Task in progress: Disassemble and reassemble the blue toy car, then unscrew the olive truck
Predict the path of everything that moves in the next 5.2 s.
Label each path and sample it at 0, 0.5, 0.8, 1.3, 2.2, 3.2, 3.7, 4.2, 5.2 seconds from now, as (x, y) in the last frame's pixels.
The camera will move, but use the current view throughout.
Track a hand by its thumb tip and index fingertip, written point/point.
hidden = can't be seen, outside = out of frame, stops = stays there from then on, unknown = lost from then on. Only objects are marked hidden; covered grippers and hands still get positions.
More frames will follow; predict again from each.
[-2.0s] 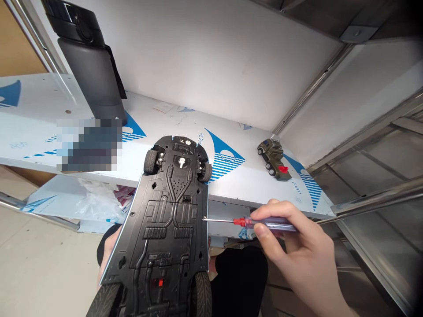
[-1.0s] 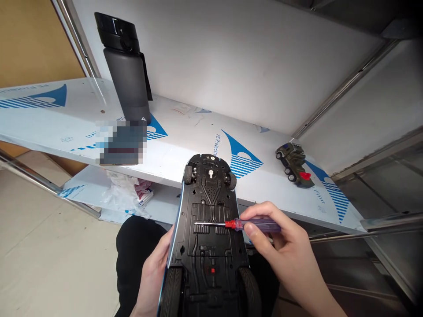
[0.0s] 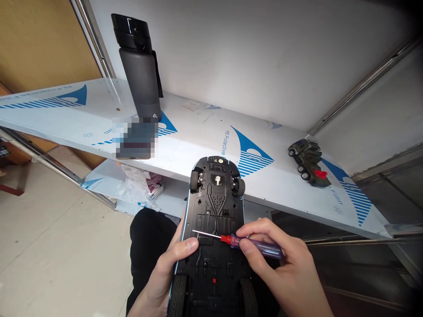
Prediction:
blue toy car with black underside: (215, 238) (217, 245) (222, 254) (227, 256) (224, 250) hidden hidden (208, 184) (216, 137)
purple and red screwdriver: (239, 242) (250, 232) (247, 238) (249, 238) (249, 236) (308, 242) (300, 242) (311, 181) (270, 105)
left hand: (197, 235)/(194, 209) (202, 244)/(200, 202) (201, 260)/(200, 211) (203, 263)/(205, 211) (207, 253)/(208, 206) unknown
right hand: (242, 238)/(241, 244) (248, 232)/(248, 234) (251, 237)/(247, 241) (252, 234)/(250, 241) (251, 230)/(247, 238) (312, 252)/(316, 251) (311, 255)/(309, 257) (325, 188)/(322, 195) (268, 101)/(272, 105)

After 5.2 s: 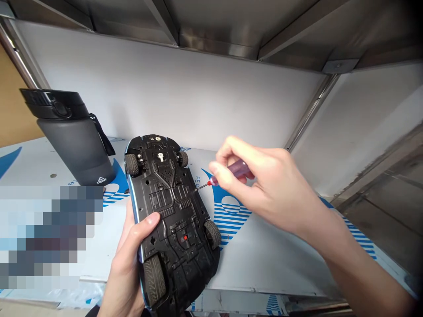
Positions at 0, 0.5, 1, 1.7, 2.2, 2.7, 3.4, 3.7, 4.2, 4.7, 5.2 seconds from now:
blue toy car with black underside: (171, 210) (175, 212) (178, 214) (179, 216) (179, 213) (179, 213) (181, 216) stops
purple and red screwdriver: (221, 177) (216, 172) (215, 180) (217, 185) (217, 190) (224, 180) (233, 181) stops
left hand: (166, 212)/(155, 192) (170, 209)/(161, 189) (173, 211)/(174, 205) (177, 211)/(181, 200) (170, 207)/(176, 198) (169, 207)/(170, 199) (172, 208)/(177, 211) (172, 209)/(178, 204) (173, 208)/(178, 204) (172, 207)/(178, 202) (171, 207)/(177, 200)
right hand: (217, 172)/(224, 175) (218, 162)/(220, 171) (215, 164)/(222, 177) (217, 177)/(217, 182) (214, 182)/(213, 183) (230, 179)/(224, 179) (241, 170)/(235, 177) (242, 173)/(233, 174) (242, 170)/(235, 177) (241, 175)/(233, 178) (244, 170)/(232, 175)

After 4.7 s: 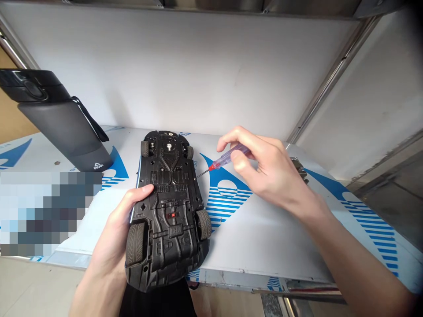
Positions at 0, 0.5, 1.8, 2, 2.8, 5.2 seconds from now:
right hand: (228, 153)/(220, 158) (229, 147)/(219, 154) (232, 149)/(221, 154) (232, 141)/(225, 156) (231, 144)/(224, 159) unknown

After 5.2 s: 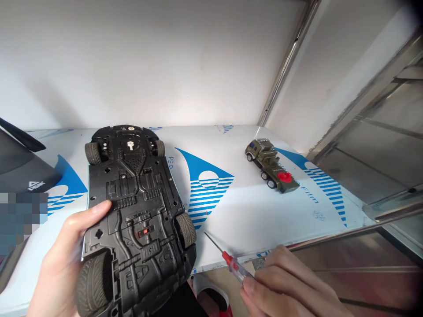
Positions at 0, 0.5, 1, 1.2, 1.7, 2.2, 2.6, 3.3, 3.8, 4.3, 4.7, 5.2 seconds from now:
blue toy car with black underside: hidden hidden hidden (140, 212) (141, 217) (137, 220) stops
purple and red screwdriver: hidden (236, 260) (240, 253) (246, 225) (153, 178) (152, 186) (152, 187) (152, 188) (152, 188) (151, 190) (149, 190) (146, 193)

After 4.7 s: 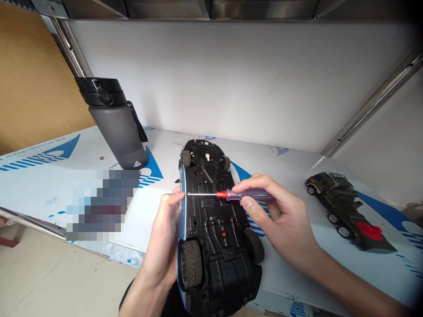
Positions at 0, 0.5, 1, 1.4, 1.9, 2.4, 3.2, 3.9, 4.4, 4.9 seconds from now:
purple and red screwdriver: (231, 195) (230, 197) (237, 189) (228, 167) (224, 173) (224, 175) (224, 175) (223, 169) (224, 176) (223, 178)
left hand: (191, 191)/(201, 180) (194, 192)/(195, 188) (194, 194)/(196, 188) (192, 190)/(201, 179) (190, 191)/(197, 189) (195, 193)/(198, 187) (193, 195)/(197, 188) (193, 197)/(199, 186) (196, 197)/(201, 188) (193, 194)/(200, 181)
right hand: (241, 197)/(235, 194) (240, 201)/(233, 199) (246, 190)/(240, 189) (229, 165)/(232, 166) (226, 171)/(229, 175) (226, 174)/(229, 178) (225, 171)/(230, 177) (233, 152)/(222, 155) (234, 151)/(233, 165) (237, 166)/(215, 167)

